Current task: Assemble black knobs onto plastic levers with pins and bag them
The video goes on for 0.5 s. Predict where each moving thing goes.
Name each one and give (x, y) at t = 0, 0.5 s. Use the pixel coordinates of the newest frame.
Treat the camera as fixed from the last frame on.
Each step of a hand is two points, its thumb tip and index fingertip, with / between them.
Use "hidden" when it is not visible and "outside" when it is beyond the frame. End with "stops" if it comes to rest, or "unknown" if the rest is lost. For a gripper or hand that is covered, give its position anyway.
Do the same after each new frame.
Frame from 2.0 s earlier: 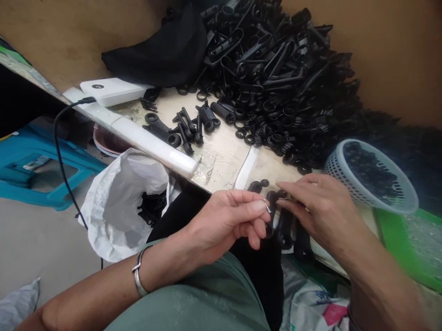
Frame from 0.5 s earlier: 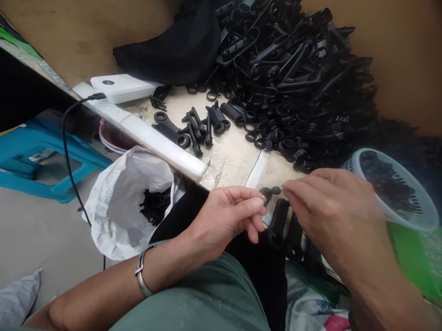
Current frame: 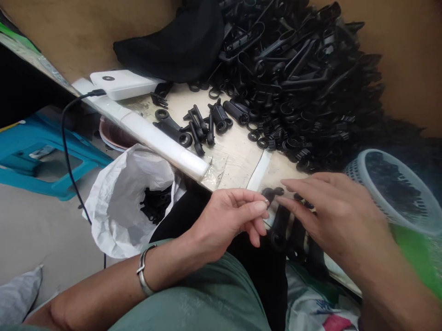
left hand: (279, 202)/(270, 216) (288, 208)/(275, 216)
right hand: (284, 196)/(283, 187) (282, 193)/(287, 209)

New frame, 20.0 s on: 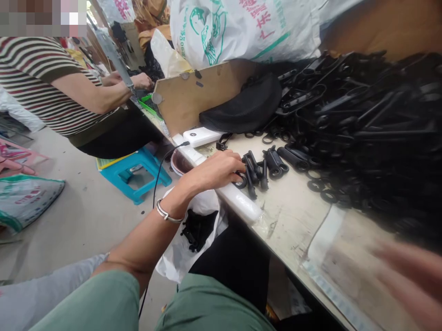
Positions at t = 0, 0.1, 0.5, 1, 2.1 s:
black plastic lever: (238, 177) (239, 177) (237, 171) (350, 233) (368, 315)
black plastic lever: (274, 162) (274, 162) (281, 170) outside outside
left hand: (239, 175)/(239, 177) (240, 177)/(238, 180) (241, 172)/(241, 172) (380, 255)/(373, 242) (369, 312)/(363, 326)

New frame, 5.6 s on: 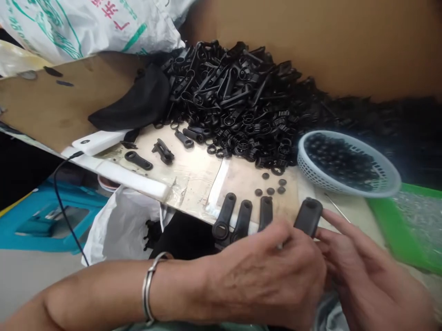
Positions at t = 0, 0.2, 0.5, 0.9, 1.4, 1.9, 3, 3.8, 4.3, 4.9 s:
black plastic lever: (307, 221) (305, 222) (291, 230) (287, 227) stops
small round black knob: (281, 190) (281, 190) (281, 190) (281, 190) (312, 202) (309, 211) (295, 209) (298, 210) (298, 210) hidden
small round black knob: (282, 182) (282, 182) (282, 182) (282, 182) (282, 182) (282, 182) (282, 182) (280, 177) (297, 195) (272, 205)
left hand: (306, 274)/(308, 249) (305, 267)/(307, 252) (275, 256)/(281, 247) (290, 260)/(292, 254) (292, 255)/(291, 251) (292, 254)/(292, 250) (292, 255)/(290, 250) (265, 245)/(270, 244) (265, 247)/(272, 246) (265, 247)/(271, 248)

